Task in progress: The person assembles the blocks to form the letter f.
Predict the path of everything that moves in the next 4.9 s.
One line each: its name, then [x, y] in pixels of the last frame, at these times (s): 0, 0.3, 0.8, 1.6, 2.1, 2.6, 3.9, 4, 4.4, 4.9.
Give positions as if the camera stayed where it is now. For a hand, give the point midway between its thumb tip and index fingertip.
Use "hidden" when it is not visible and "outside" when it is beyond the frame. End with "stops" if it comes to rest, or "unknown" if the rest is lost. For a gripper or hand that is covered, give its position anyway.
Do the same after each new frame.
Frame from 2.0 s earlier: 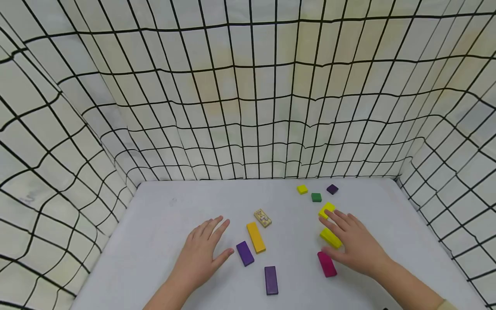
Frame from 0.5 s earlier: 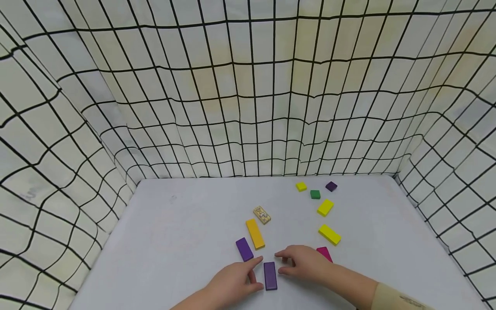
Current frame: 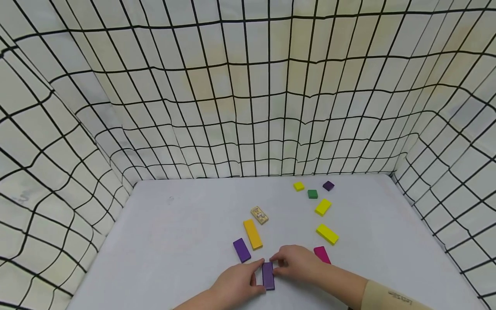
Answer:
long purple block: [268, 276] [269, 275] [280, 271] [289, 268] [289, 267] [290, 267] [293, 270] stops
left hand: [257, 275] [258, 274] [269, 269] [278, 265] [277, 265] [277, 265] [280, 269] stops
right hand: [261, 267] [262, 267] [272, 262] [280, 257] [280, 257] [284, 251] [310, 249] [310, 250] [310, 252] [306, 250]

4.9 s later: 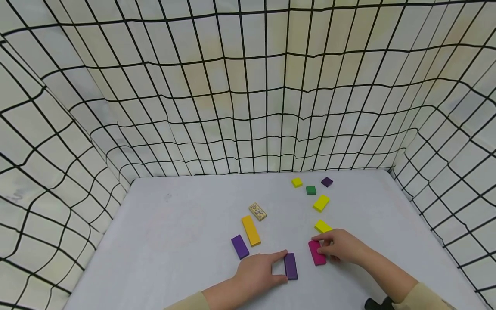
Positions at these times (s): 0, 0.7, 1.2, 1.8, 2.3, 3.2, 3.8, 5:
magenta block: [317, 253] [301, 244] [289, 241] stops
right hand: [304, 246] [288, 237] [277, 234] [275, 236] [275, 236] [276, 236] [275, 235] [282, 251]

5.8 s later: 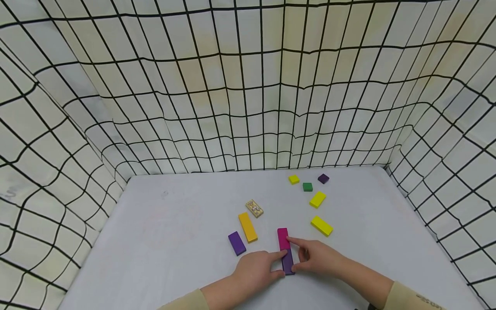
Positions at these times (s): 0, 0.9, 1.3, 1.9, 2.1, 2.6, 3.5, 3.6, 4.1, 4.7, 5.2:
left hand: [277, 263] [276, 263] [277, 264] [276, 262] [272, 255] [244, 225] [239, 223] [239, 223] [240, 224] [240, 224] [239, 217]

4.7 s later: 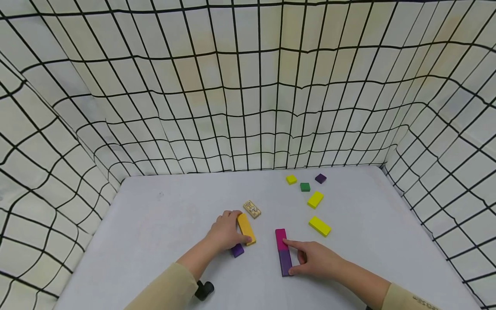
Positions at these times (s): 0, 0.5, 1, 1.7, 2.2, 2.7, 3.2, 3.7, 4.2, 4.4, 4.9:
long orange block: [246, 229] [246, 225] [253, 219] [273, 210] [279, 213] stops
left hand: [237, 225] [236, 218] [244, 211] [263, 203] [268, 207] [268, 210] stops

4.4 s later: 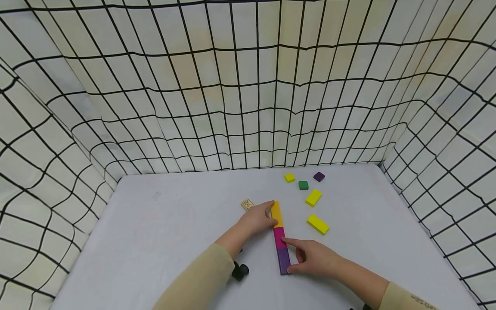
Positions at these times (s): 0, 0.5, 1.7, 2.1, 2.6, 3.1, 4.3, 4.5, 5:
long yellow block: [318, 224] [318, 224] [318, 224] [318, 224] [318, 224] [318, 223] [315, 221] [310, 216] [298, 208]
left hand: [267, 210] [267, 211] [267, 213] [266, 218] [266, 221] [268, 224] stops
right hand: [273, 254] [273, 254] [297, 227] [306, 222] [306, 224] [307, 225] [305, 220] [301, 216] [288, 207]

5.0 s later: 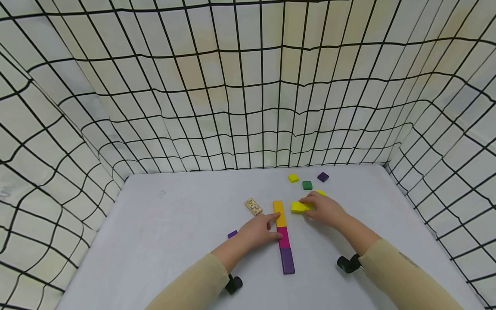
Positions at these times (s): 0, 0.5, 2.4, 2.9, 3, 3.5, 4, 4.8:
long yellow block: [301, 208] [295, 204] stops
left hand: [272, 224] [272, 224] [272, 225] [272, 225] [272, 225] [272, 225] [272, 224] [263, 217]

